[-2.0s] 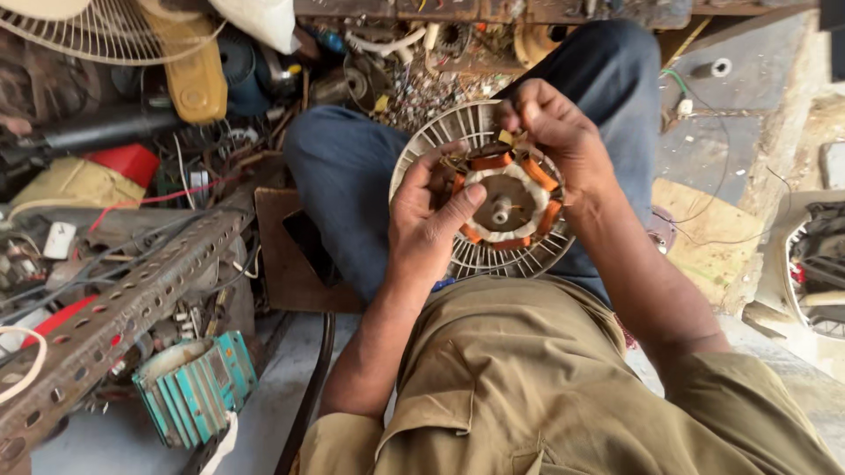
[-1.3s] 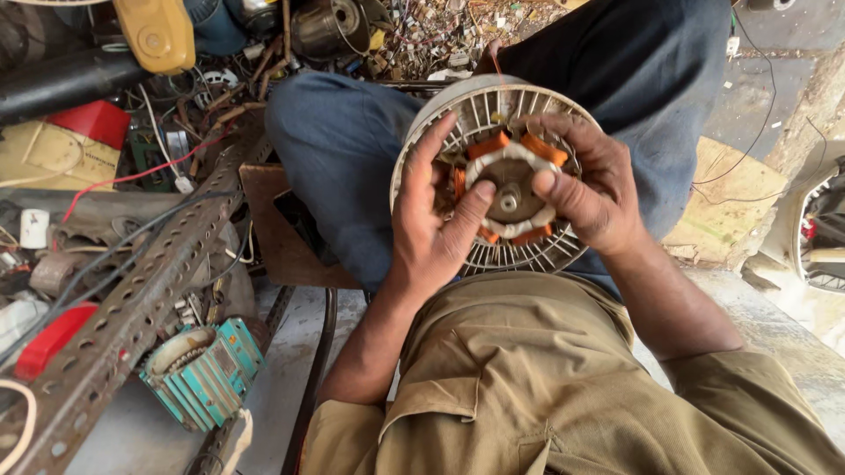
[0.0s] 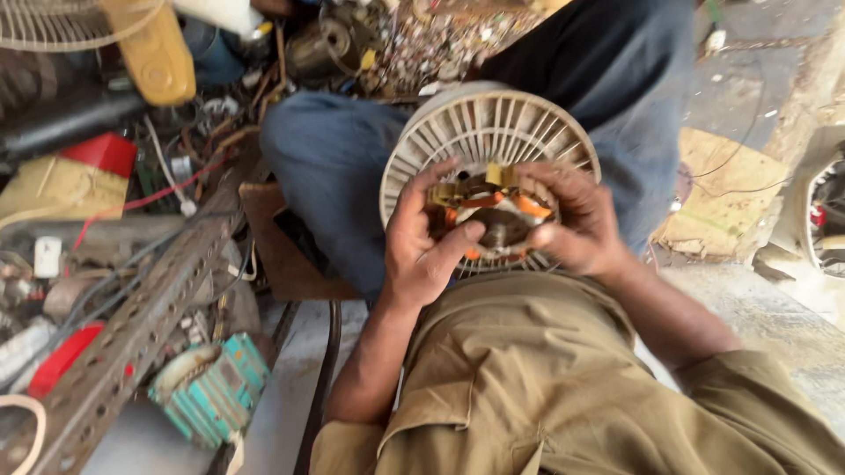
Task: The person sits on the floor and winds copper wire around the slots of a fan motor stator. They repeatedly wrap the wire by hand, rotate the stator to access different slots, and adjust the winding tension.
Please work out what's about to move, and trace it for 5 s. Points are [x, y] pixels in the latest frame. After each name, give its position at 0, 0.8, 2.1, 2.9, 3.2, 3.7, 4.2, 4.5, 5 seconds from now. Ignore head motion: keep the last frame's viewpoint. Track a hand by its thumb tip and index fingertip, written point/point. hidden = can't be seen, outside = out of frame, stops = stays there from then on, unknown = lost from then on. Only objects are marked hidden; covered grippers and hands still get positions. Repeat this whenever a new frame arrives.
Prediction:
fan motor stator with copper coils: [491, 211] [500, 207] [487, 207] [497, 200] [490, 201] [511, 198] [501, 198] [490, 201] [514, 196]
thin copper wire: hidden [505, 80] hidden hidden [508, 99] [558, 46] [535, 116] [498, 101] hidden
left hand: [477, 220]/[453, 156] [495, 228]/[482, 188] [495, 170]/[490, 171] [487, 218]/[478, 181] [502, 141]/[488, 126] [511, 224]/[512, 220] [490, 226]/[495, 219] [507, 139]/[484, 132] [507, 231]/[505, 219]
right hand: [539, 221]/[522, 171] [548, 210]/[537, 176] [521, 236]/[541, 253] [538, 241]/[533, 241] [522, 106]/[529, 109] [540, 119]/[552, 113] [531, 233]/[543, 237] [514, 106]/[530, 98] [544, 132]/[547, 119]

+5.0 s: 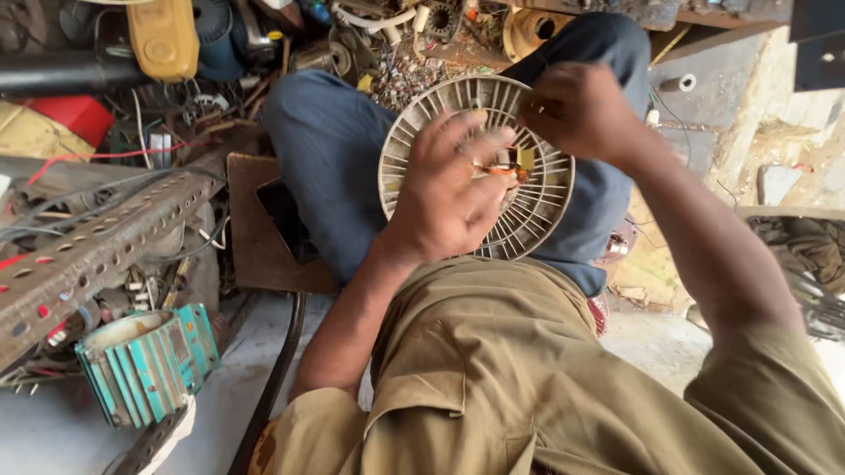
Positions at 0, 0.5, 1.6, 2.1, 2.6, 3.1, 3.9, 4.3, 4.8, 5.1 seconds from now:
fan motor stator with copper coils: [504, 164] [497, 169] [477, 179] [496, 172] [502, 159] [484, 178] [480, 180] [488, 182] [482, 181] [495, 172]
thin copper wire: hidden hidden hidden [516, 109] [546, 79] [487, 96] [498, 77] [574, 64] [531, 87] [508, 99]
left hand: [497, 196]/[495, 185] [489, 169]/[491, 147] [510, 115]/[481, 110] [490, 169]/[495, 177] [499, 179]/[492, 176] [481, 161]/[479, 154] [513, 114]/[485, 110] [495, 208]/[494, 196] [482, 137]/[480, 138] [489, 178]/[495, 174]
right hand: [530, 122]/[532, 112] [545, 220]/[533, 216] [503, 89]/[514, 86] [511, 102]/[515, 95] [539, 199]/[543, 200] [501, 103]/[504, 91] [509, 88]/[518, 88] [531, 162]/[540, 159] [512, 208]/[527, 212] [515, 109]/[519, 100]

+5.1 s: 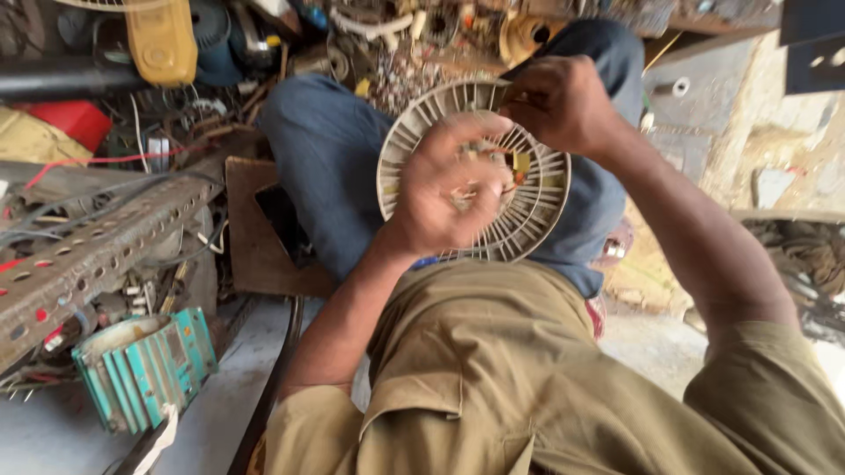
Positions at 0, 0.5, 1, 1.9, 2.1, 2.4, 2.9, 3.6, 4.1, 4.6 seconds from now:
fan motor stator with copper coils: [494, 172] [488, 176] [477, 178] [501, 172] [481, 169] [481, 169] [481, 169] [481, 169] [492, 161] [488, 162]
thin copper wire: [507, 100] [567, 67] [559, 65] [547, 63] [499, 88] [497, 85] [492, 81] [486, 76] [545, 57] [570, 74]
left hand: [489, 177]/[494, 174] [489, 203]/[492, 184] [490, 130]/[485, 127] [501, 196]/[498, 169] [507, 110]/[491, 103] [486, 171]/[485, 161] [493, 144]/[472, 130] [492, 134]/[483, 130] [500, 193]/[484, 193] [493, 195]/[485, 194]
right hand: [515, 111]/[518, 101] [526, 169]/[536, 178] [505, 200]/[515, 204] [519, 129]/[524, 118] [510, 92]/[513, 89] [528, 219]/[520, 218] [490, 166]/[503, 166] [508, 73]/[518, 72] [520, 116]/[534, 111] [607, 184]/[606, 182]

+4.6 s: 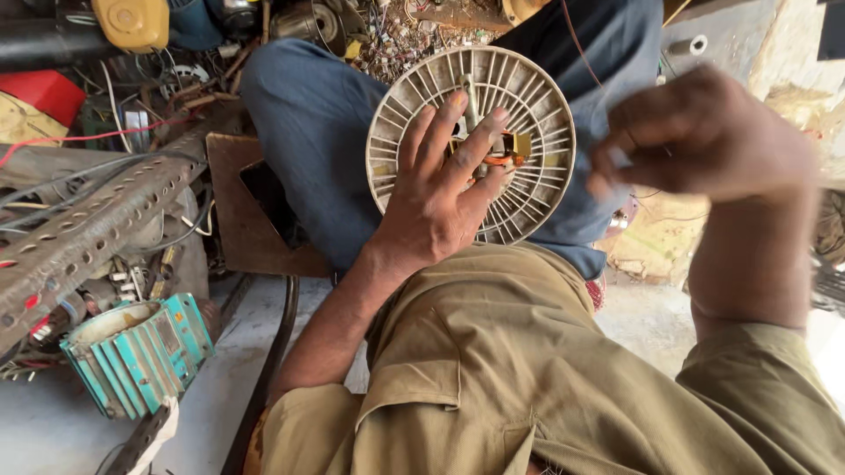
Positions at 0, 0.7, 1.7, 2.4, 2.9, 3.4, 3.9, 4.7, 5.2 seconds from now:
fan motor stator with copper coils: [488, 149] [493, 154] [493, 173] [495, 133] [488, 128] [500, 126] [515, 138] [521, 126] [515, 166]
thin copper wire: [581, 50] hidden [555, 40] [498, 17] outside hidden hidden hidden hidden
left hand: [493, 183]/[485, 181] [478, 140]/[478, 113] [490, 191]/[490, 180] [491, 163]/[496, 141] [469, 146]/[442, 87] [482, 137]/[472, 67] [524, 153]/[528, 131] [516, 147]/[530, 133] [524, 208]/[505, 135]
right hand: [616, 174]/[615, 172] [531, 208]/[540, 203] [523, 93]/[531, 89] [538, 125]/[522, 94] [519, 153]/[517, 97] [511, 146]/[530, 120] [520, 173]/[537, 119] [510, 165]/[530, 121] [532, 172]/[516, 145]

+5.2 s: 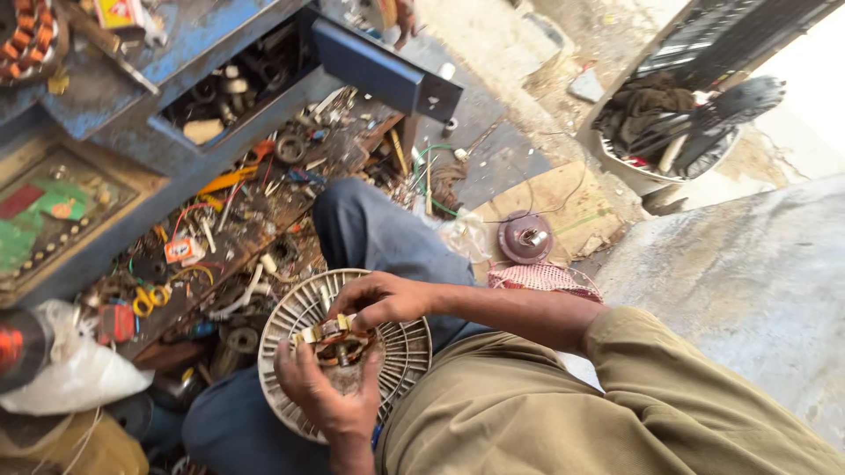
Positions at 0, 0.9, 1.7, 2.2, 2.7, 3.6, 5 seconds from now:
fan motor stator with copper coils: [337, 340] [346, 362] [337, 359] [335, 355] [336, 351] [342, 364] [327, 351]
left hand: [375, 351]/[301, 342] [392, 376]/[301, 342] [338, 363]/[332, 357] [329, 364]/[310, 352] [320, 358]/[307, 346] [387, 361]/[291, 344] [332, 362]/[307, 362]
right hand: [353, 328]/[332, 320] [357, 356]/[349, 350] [356, 345]/[342, 334] [365, 339]/[338, 330] [371, 380]/[331, 330] [372, 382]/[334, 338] [338, 325]/[332, 322]

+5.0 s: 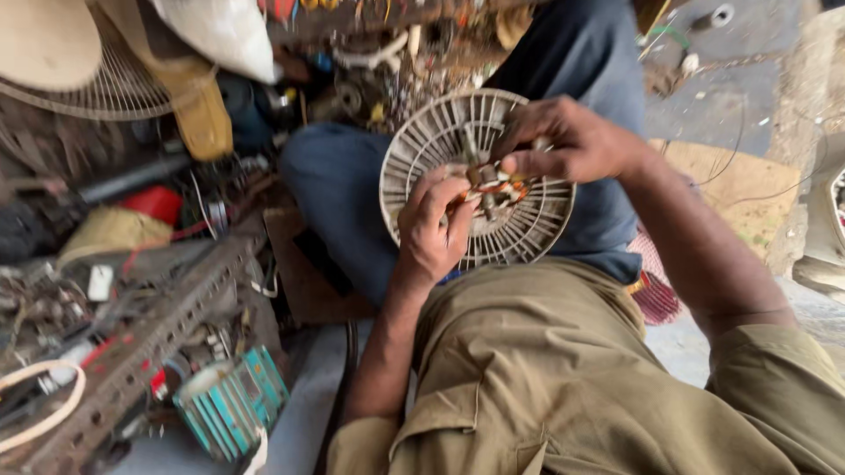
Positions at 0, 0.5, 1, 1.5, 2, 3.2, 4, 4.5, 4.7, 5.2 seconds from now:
fan motor stator with copper coils: [486, 187] [472, 191] [472, 191] [475, 197] [484, 183] [468, 197] [476, 194] [487, 179] [498, 188] [494, 166]
thin copper wire: hidden hidden hidden hidden hidden [502, 96] [505, 107] [507, 114] [481, 93] [515, 41]
left hand: [472, 198]/[459, 181] [452, 157]/[455, 126] [454, 161]/[457, 156] [462, 196]/[456, 188] [471, 174]/[470, 159] [507, 62]/[508, 59] [486, 142]/[474, 145] [488, 195]/[480, 183] [498, 127]/[490, 126] [493, 190]/[486, 188]
right hand: [511, 171]/[501, 164] [503, 136]/[497, 126] [519, 220]/[507, 217] [489, 107]/[491, 99] [524, 214]/[524, 215] [513, 181]/[481, 160] [485, 168]/[496, 169] [504, 114]/[512, 103] [492, 107]/[516, 102] [514, 104]/[520, 91]

